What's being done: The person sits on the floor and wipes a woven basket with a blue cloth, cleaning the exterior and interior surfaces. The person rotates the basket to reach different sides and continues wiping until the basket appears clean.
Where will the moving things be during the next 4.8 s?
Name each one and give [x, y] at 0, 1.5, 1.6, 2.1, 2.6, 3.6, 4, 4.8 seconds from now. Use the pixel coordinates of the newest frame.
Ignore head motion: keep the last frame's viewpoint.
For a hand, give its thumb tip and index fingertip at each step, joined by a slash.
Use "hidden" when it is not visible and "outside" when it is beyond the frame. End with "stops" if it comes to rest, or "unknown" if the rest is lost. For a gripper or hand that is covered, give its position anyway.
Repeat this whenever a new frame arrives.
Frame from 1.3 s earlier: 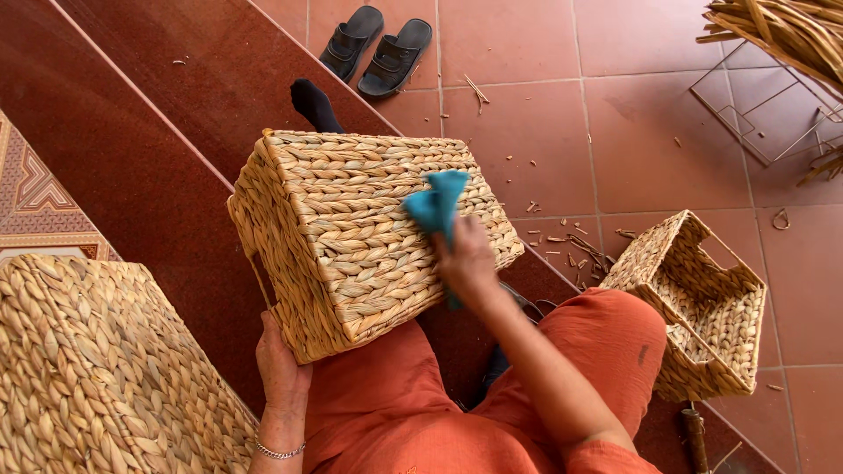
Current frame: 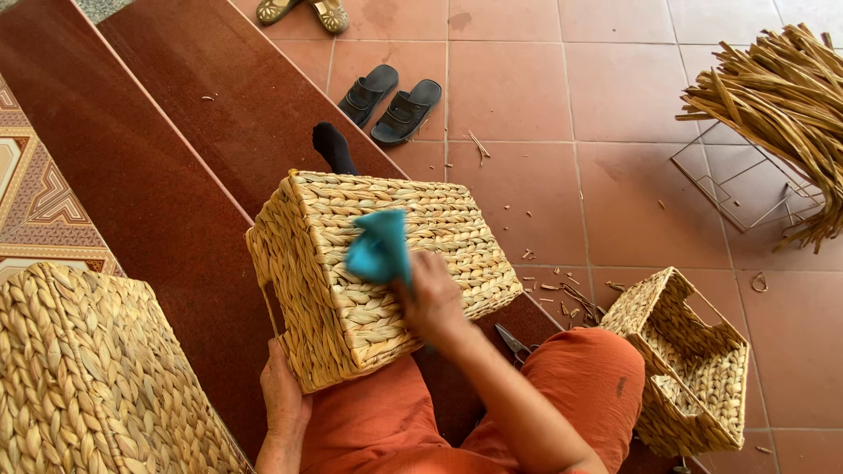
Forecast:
blue cloth: [379, 249] [510, 235] [469, 220] [427, 173] [486, 230] [517, 267] [404, 284] [396, 306]
left hand: [270, 344]/[299, 335] [276, 321]/[300, 313] [277, 323]/[302, 314] [270, 320]/[300, 319] [268, 323]/[296, 316] [264, 344]/[288, 330] stops
right hand: [398, 278]/[400, 254] [494, 243]/[513, 237] [461, 235]/[474, 226] [428, 192]/[435, 166] [473, 246]/[496, 232] [504, 282]/[525, 263] [429, 314]/[435, 277] [415, 343]/[429, 304]

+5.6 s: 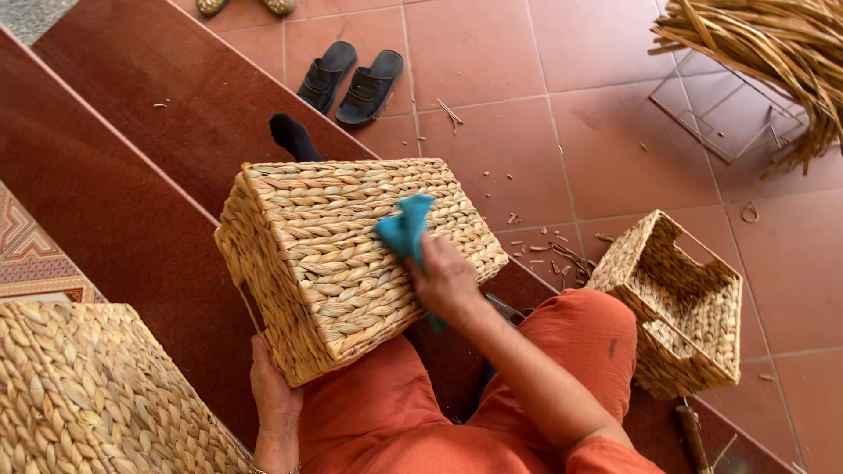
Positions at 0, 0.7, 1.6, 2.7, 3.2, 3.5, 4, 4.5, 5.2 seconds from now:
blue cloth: [406, 229] [479, 196] [465, 189] [465, 197] [379, 230] [365, 232] [477, 215] [304, 215] [433, 194]
large woven basket: [350, 261] [345, 254] [341, 248] stops
left hand: [254, 339]/[279, 324] [257, 325]/[285, 312] [255, 321]/[285, 307] [257, 323]/[290, 307] [260, 325]/[291, 307] [257, 327]/[289, 308] [257, 324]/[287, 304] [262, 324]/[294, 306] [267, 326]/[296, 308]
right hand: [409, 258]/[422, 230] [467, 211]/[485, 200] [456, 203]/[473, 189] [456, 210]/[469, 198] [386, 258]/[390, 234] [379, 258]/[383, 238] [460, 226]/[483, 211] [329, 240]/[326, 213] [429, 215]/[440, 193]

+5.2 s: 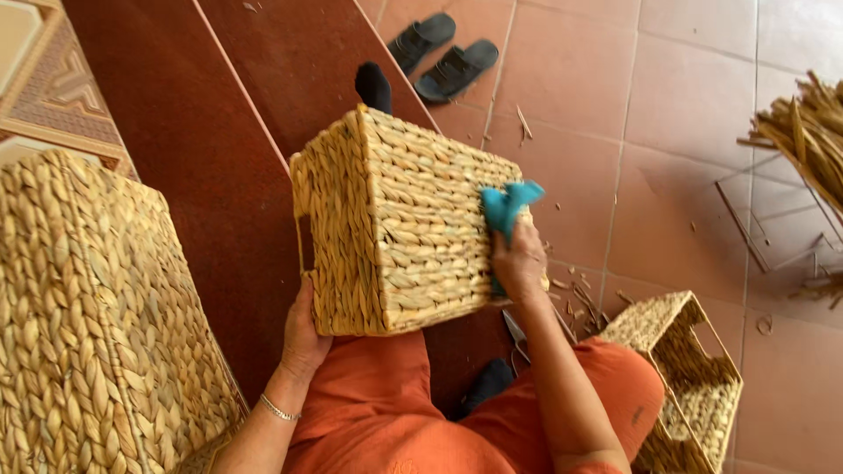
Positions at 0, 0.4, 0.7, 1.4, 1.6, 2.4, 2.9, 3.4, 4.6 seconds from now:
blue cloth: [508, 209] [430, 124] [529, 178] [526, 195] [509, 151] outside outside [114, 294] [31, 422]
large woven basket: [402, 224] [407, 208] [399, 203] [355, 186] [279, 177] outside outside outside outside
left hand: [306, 281]/[335, 271] [310, 263]/[339, 254] [305, 243]/[340, 237] [276, 225]/[294, 220] [184, 267]/[200, 246] outside outside/[77, 472] outside outside
right hand: [497, 229]/[515, 212] [432, 155]/[438, 147] [511, 189]/[534, 180] [522, 163]/[534, 159] [495, 123]/[502, 112] outside outside [90, 292]/[116, 266] [22, 434]/[34, 419]

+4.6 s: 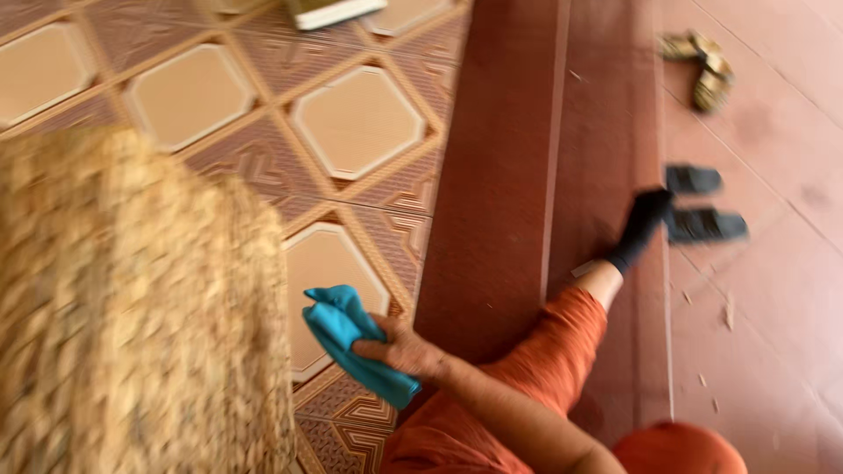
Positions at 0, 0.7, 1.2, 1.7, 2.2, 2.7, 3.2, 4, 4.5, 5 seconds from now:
blue cloth: [353, 340] outside outside outside outside outside outside outside [755, 470] [778, 456]
right hand: [354, 350]/[347, 334] outside outside outside outside outside outside outside outside outside

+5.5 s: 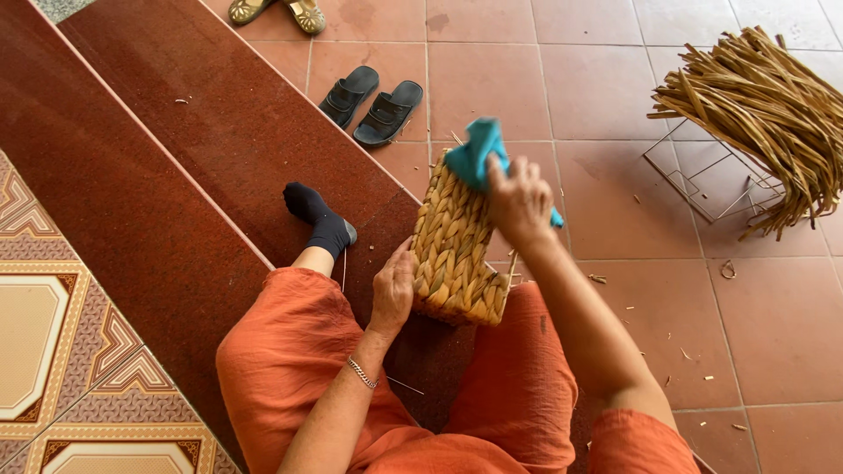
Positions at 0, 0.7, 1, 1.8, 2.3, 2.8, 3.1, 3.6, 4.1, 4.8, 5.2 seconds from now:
blue cloth: [478, 154] [460, 238] [518, 139] [489, 166] [500, 163] [441, 216] [390, 266] [463, 283] [432, 279] [380, 273] [486, 284]
small woven basket: [466, 240] [469, 235] [467, 236] [467, 236] [428, 237] [383, 223] [389, 227] stops
left hand: [404, 252]/[411, 236] [399, 254]/[407, 237] [407, 258]/[412, 241] [408, 254]/[411, 235] [351, 246]/[365, 235] [296, 245]/[306, 238] [310, 244]/[314, 242] [311, 243]/[313, 245] [307, 248]/[310, 253] stops
right hand: [491, 184]/[487, 158] [490, 264]/[478, 235] [513, 171]/[527, 145] [503, 199]/[507, 174] [501, 163]/[499, 161] [436, 218]/[442, 210] [395, 291]/[399, 261] [451, 287]/[463, 275] [427, 295]/[445, 265] [377, 303]/[393, 267] [472, 289]/[490, 277]

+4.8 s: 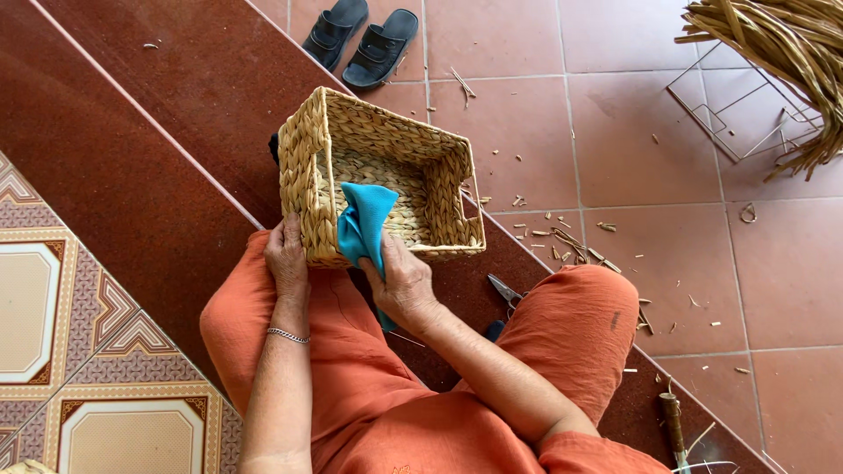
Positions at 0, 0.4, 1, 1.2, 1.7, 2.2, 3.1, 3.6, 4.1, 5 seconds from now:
blue cloth: [365, 224] [480, 232] [371, 181] [410, 195] [454, 206] [445, 202] [508, 227] [561, 152] [518, 178] [506, 217]
small woven basket: [377, 180] [374, 179] [385, 165] [386, 164] [387, 169] [390, 165] [406, 193] [435, 209] [419, 227] [451, 255]
left hand: [292, 200]/[295, 203] [292, 205]/[296, 205] [305, 178]/[305, 186] [310, 174]/[307, 179] [312, 177]/[310, 182] [311, 188]/[310, 186] [356, 192]/[345, 130] [372, 255]/[353, 218] [349, 264]/[321, 248] [402, 326]/[354, 281]
right hand: [364, 255]/[377, 217] [465, 237]/[484, 224] [370, 217]/[377, 177] [411, 217]/[423, 185] [443, 213]/[453, 209] [439, 217]/[453, 200] [513, 205]/[515, 197] [555, 160]/[581, 140] [515, 206]/[533, 177] [506, 246]/[516, 210]

